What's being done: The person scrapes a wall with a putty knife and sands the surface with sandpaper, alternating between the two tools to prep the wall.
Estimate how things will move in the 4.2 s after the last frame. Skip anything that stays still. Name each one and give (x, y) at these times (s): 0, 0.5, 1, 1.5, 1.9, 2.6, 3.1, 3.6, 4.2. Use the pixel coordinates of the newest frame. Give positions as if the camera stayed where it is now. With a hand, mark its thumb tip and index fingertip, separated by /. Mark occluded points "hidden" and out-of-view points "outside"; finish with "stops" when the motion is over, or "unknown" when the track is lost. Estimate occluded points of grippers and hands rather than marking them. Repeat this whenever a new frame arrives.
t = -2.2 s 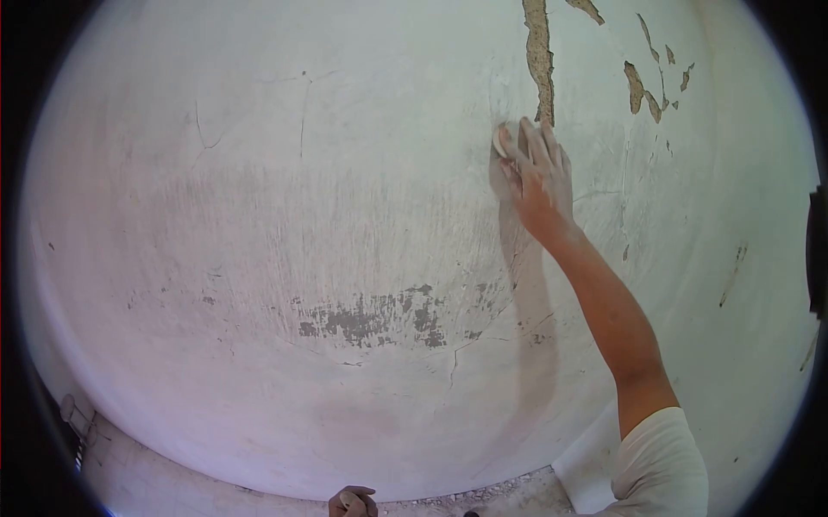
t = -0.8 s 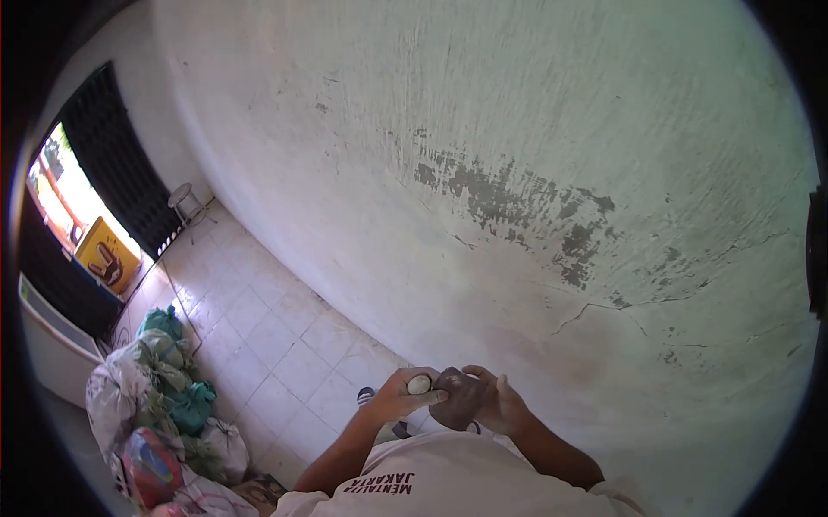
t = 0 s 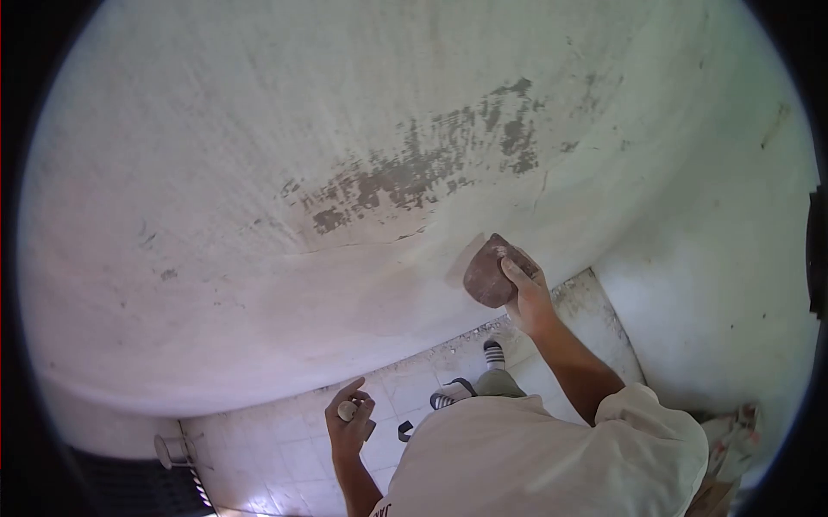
folded brown sandpaper: (493, 271) (503, 260) (520, 250) (487, 254) (405, 277) (449, 250) (430, 255) (470, 244) (446, 275)
putty knife: (353, 416) (326, 395) (262, 363) (202, 350) (204, 352) (208, 353) (210, 351) (207, 354) hidden
left hand: (372, 403)/(364, 382) (338, 379)/(333, 364) (261, 347)/(255, 362) (201, 340)/(197, 348) (209, 346)/(202, 350) stops
right hand: (506, 259)/(497, 246) (510, 254)/(506, 237) (515, 249)/(519, 222) (488, 248)/(488, 227) (406, 282)/(413, 255) (432, 265)/(446, 238) (426, 264)/(431, 247) (456, 262)/(475, 229) (462, 291)/(470, 256)

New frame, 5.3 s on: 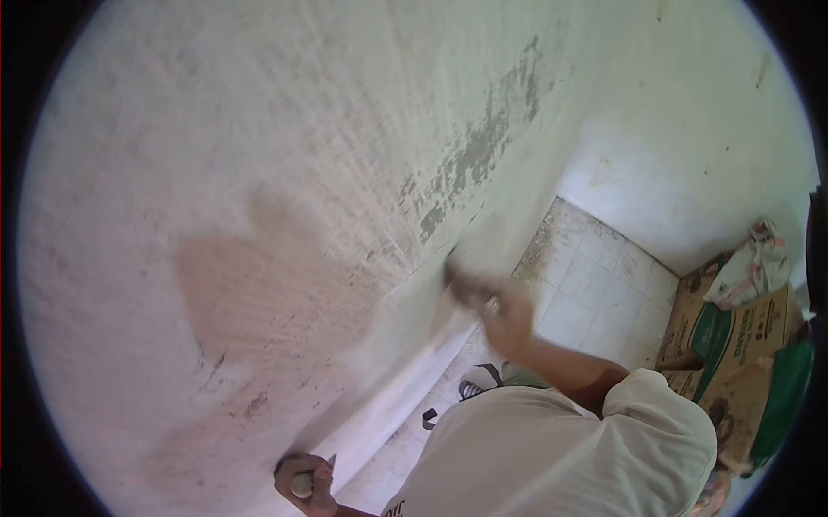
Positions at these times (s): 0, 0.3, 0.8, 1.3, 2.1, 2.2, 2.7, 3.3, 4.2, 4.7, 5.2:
folded brown sandpaper: (466, 284) (392, 389) (382, 351) (415, 444) (285, 458) (274, 466) (270, 487) (257, 498) outside outside outside
putty knife: (309, 481) (334, 455) (409, 392) (505, 383) (478, 259) (471, 273) (424, 364) (406, 391) (394, 409) hidden hidden
left hand: (322, 463)/(318, 465) (361, 454)/(355, 435) (403, 374)/(392, 361) (453, 452)/(429, 447) (297, 444)/(272, 470) (286, 457)/(262, 479) (285, 480)/(261, 494) (273, 490)/(251, 506) outside unknown
right hand: (475, 295)/(474, 277) (414, 383)/(398, 371) (453, 346)/(430, 328) (529, 378)/(510, 372) (511, 276)/(478, 262) (500, 297)/(469, 281) (463, 371)/(426, 386) (438, 348)/(418, 345) (412, 414)/(410, 407) unknown

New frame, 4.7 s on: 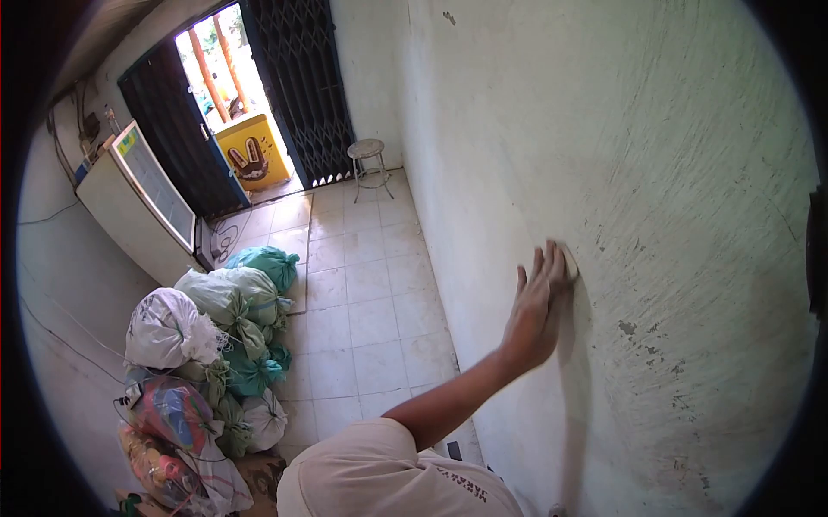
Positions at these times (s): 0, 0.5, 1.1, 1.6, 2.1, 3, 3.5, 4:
folded brown sandpaper: (554, 228) (549, 211) (544, 190) (529, 160) (534, 177) (552, 168) (523, 177) (542, 173)

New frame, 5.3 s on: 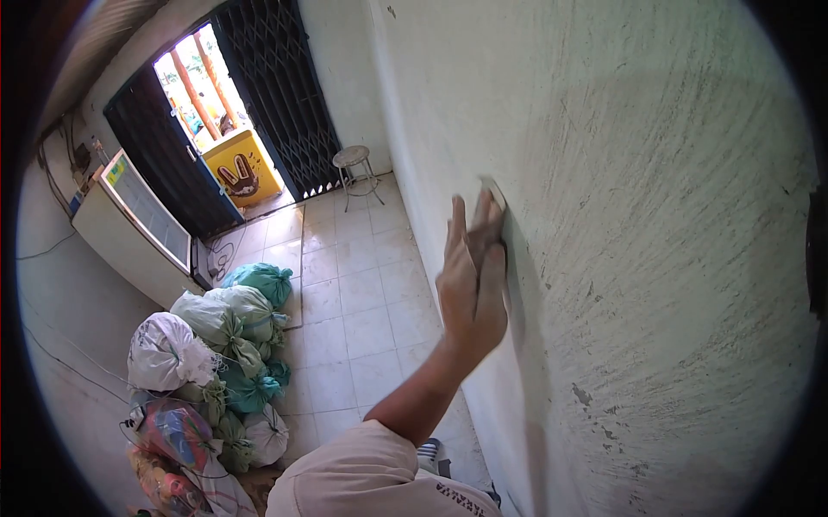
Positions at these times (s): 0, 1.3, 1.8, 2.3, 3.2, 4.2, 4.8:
folded brown sandpaper: (488, 220) (459, 185) (418, 103) (391, 54) (369, 209) (320, 19) outside
putty knife: hidden hidden hidden (402, 340) (386, 191) (303, 152) (320, 141)
left hand: (493, 248)/(500, 211) (472, 214)/(466, 185) unknown
right hand: (537, 504)/(535, 503) (523, 514)/(521, 512) unknown

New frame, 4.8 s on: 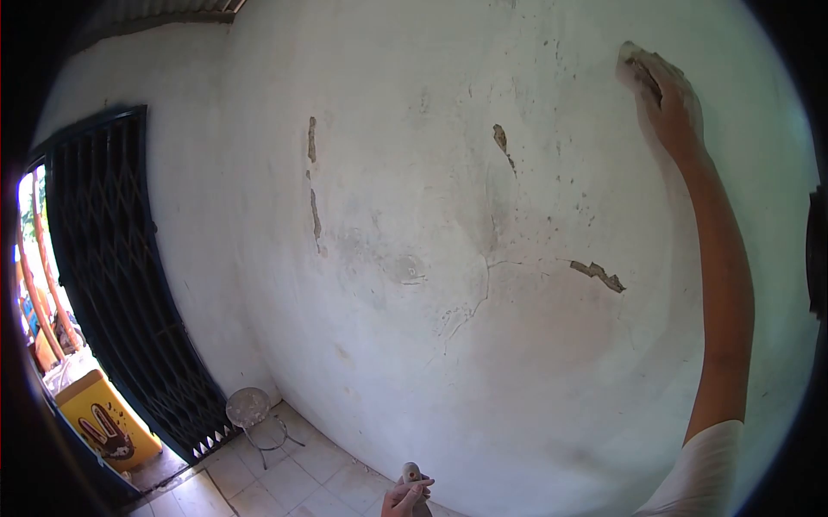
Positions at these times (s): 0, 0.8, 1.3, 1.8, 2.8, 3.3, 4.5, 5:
folded brown sandpaper: (638, 69) (598, 53) (573, 54) (518, 112) (515, 128) (510, 116) hidden hidden
putty knife: (414, 486) (419, 426) (352, 406) (330, 389) (301, 384) (312, 382) hidden hidden
left hand: (417, 485)/(430, 482) (423, 425)/(431, 423) (356, 395)/(363, 392) (334, 379)/(343, 380) (304, 381)/(313, 383) (314, 382)/(322, 384) unknown
right hand: (649, 76)/(643, 54) (599, 47)/(594, 31) (586, 68)/(581, 49) (534, 132)/(520, 115) (524, 155)/(508, 129) (523, 143)/(504, 117) unknown

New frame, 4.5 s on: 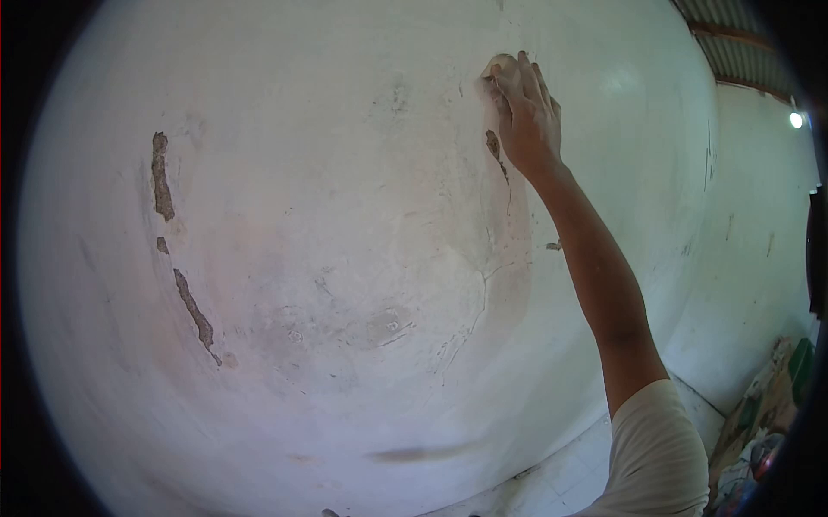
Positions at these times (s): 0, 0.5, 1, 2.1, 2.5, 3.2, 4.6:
folded brown sandpaper: hidden hidden outside (494, 304) (514, 348) (519, 326) (493, 309)
putty knife: hidden hidden hidden (302, 515) (288, 476) (309, 428) (310, 429)

